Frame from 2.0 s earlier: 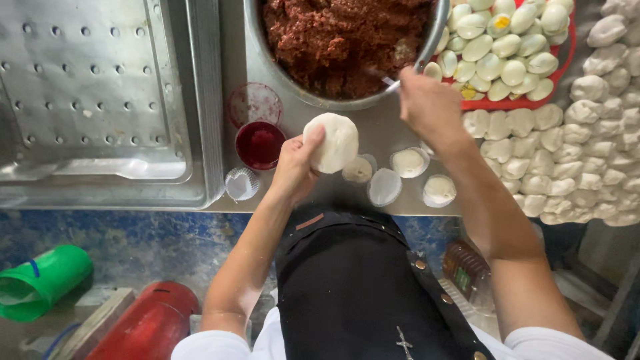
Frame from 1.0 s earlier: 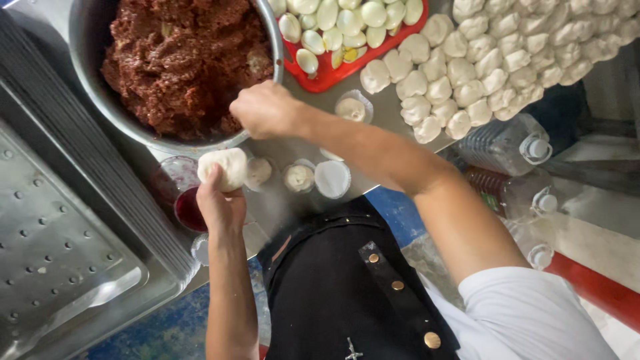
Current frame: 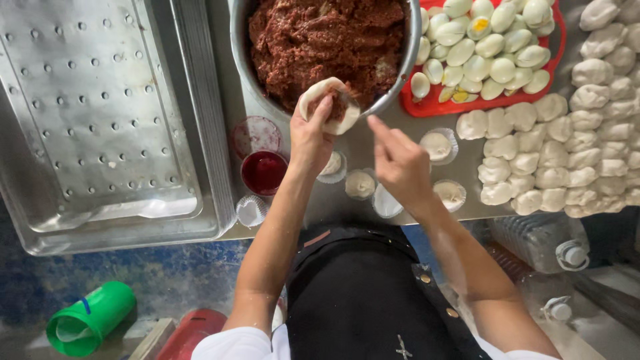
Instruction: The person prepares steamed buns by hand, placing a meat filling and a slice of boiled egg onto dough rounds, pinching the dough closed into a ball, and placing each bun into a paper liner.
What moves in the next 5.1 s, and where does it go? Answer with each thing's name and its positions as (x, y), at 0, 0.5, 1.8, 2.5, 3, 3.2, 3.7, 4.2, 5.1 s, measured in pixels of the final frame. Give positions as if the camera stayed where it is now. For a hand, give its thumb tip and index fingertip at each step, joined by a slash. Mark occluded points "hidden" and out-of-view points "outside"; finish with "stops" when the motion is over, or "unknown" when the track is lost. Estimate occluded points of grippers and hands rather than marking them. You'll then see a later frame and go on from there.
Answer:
white dough round (bun): (330, 106) (328, 112) (335, 141) (336, 161) (343, 165) (346, 159) (348, 155) (356, 147) (363, 153)
peeled boiled egg: (420, 85) (420, 85) (418, 83) (399, 124) (376, 137) (378, 135) (377, 138) (379, 137) (352, 137)
left hand: (327, 100)/(327, 85) (328, 109)/(327, 91) (340, 160)/(346, 139) (328, 159)/(335, 144) (346, 162)/(346, 151) (349, 156)/(350, 147) (352, 153)/(350, 142) (361, 142)/(360, 133) (371, 160)/(369, 139)
right hand: (378, 137)/(374, 114) (375, 137)/(370, 112) (410, 86)/(425, 70) (395, 128)/(396, 114) (372, 142)/(377, 125) (382, 138)/(380, 124) (371, 141)/(380, 125) (381, 144)/(385, 126) (381, 171)/(380, 157)

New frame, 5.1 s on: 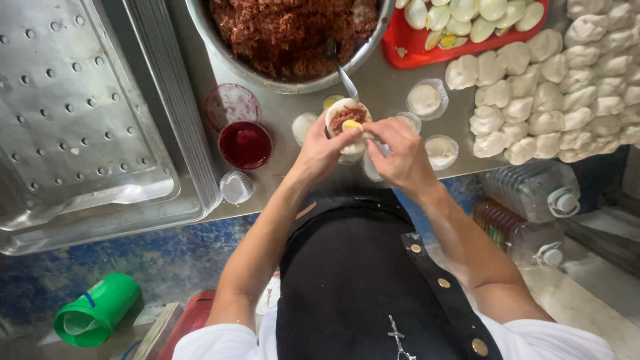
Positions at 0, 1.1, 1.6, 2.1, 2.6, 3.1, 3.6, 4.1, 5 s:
white dough round (bun): (348, 122) (352, 124) (353, 136) (359, 142) (345, 125) (340, 149) (338, 145) (340, 150) (354, 148)
left hand: (357, 129)/(353, 106) (350, 134)/(342, 100) (358, 133)/(359, 103) (358, 138)/(368, 115) (336, 126)/(335, 97) (301, 167)/(325, 112) (316, 140)/(346, 116) (321, 125)/(357, 112) (329, 123)/(354, 113)
right hand: (367, 141)/(365, 125) (374, 131)/(379, 110) (372, 132)/(377, 122) (369, 143)/(372, 128) (358, 134)/(365, 117) (357, 140)/(355, 122) (360, 138)/(358, 125) (358, 142)/(361, 124) (361, 138)/(365, 127)

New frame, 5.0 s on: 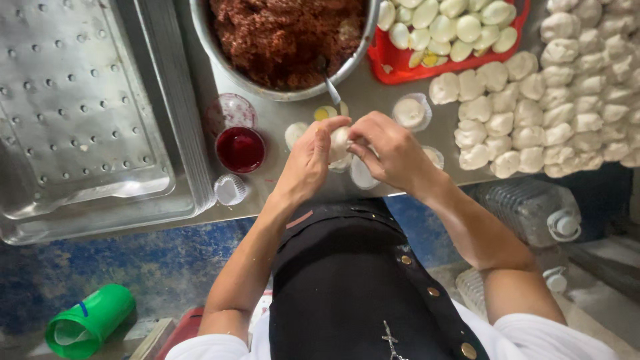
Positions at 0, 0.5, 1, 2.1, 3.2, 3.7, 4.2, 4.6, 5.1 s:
white dough round (bun): (340, 144) (387, 160) (376, 172) (454, 135) stops
metal spoon: (329, 85) (329, 85) (329, 85) (329, 85) (329, 85) (329, 85) (339, 71) (329, 77) (314, 85)
white dough round (bun): hidden hidden hidden (472, 147) (343, 139) (336, 170) (315, 151) (290, 120) (289, 77)
left hand: (322, 128)/(347, 122) (364, 152)/(365, 126) (326, 168)/(341, 174) (358, 164)/(353, 148) (302, 91)/(341, 67) (339, 192)/(342, 188) (314, 147)/(320, 138) (284, 111)/(288, 105) (266, 75)/(284, 63)
right hand: (353, 144)/(356, 133) (367, 182)/(378, 140) (373, 181)/(366, 165) (473, 152)/(485, 147) (409, 101)/(384, 43) (360, 107)/(359, 105) (359, 77)/(362, 78) (345, 86)/(343, 84) (339, 100)/(325, 87)

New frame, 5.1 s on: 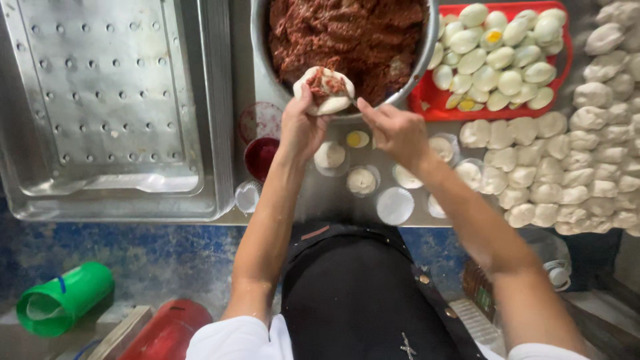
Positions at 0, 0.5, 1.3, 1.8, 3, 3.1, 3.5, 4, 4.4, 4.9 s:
metal spoon: (350, 104) (369, 111) (382, 109) (395, 94) stops
white dough round (bun): (325, 91) (316, 96) (321, 117) (326, 140) (354, 154) (357, 157) (353, 143) (364, 153) (367, 159) (367, 175)
boiled egg wedge: (378, 138) (378, 138) (378, 138) (374, 136) (356, 155) (358, 156) (353, 144) (361, 150) (365, 156) hidden
left hand: (304, 85)/(322, 77) (302, 89)/(314, 74) (304, 106)/(316, 96) (318, 134)/(326, 124) (359, 156)/(361, 138) (359, 159)/(361, 139) (353, 147)/(351, 125) (364, 156)/(369, 134) (370, 162)/(378, 144) (364, 183)/(386, 163)
right hand: (369, 121)/(358, 107) (382, 126)/(373, 119) (387, 112)/(390, 95) (372, 146)/(380, 133) (377, 165)/(374, 152) (378, 160)/(380, 148) (383, 161)/(386, 146) (382, 159)/(383, 146) (383, 166)/(382, 147) (373, 180)/(373, 173)

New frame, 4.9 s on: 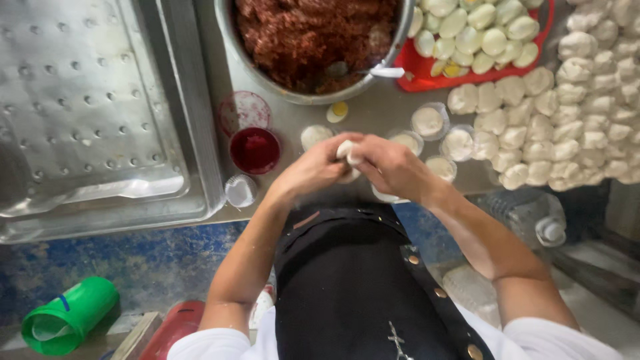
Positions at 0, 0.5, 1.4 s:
white dough round (bun): (349, 157) (347, 134) (344, 145)
left hand: (348, 166)/(368, 143) (342, 140)/(345, 116) (319, 135)/(338, 109)
right hand: (355, 162)/(354, 155) (355, 151)/(355, 131) (355, 152)/(358, 138)

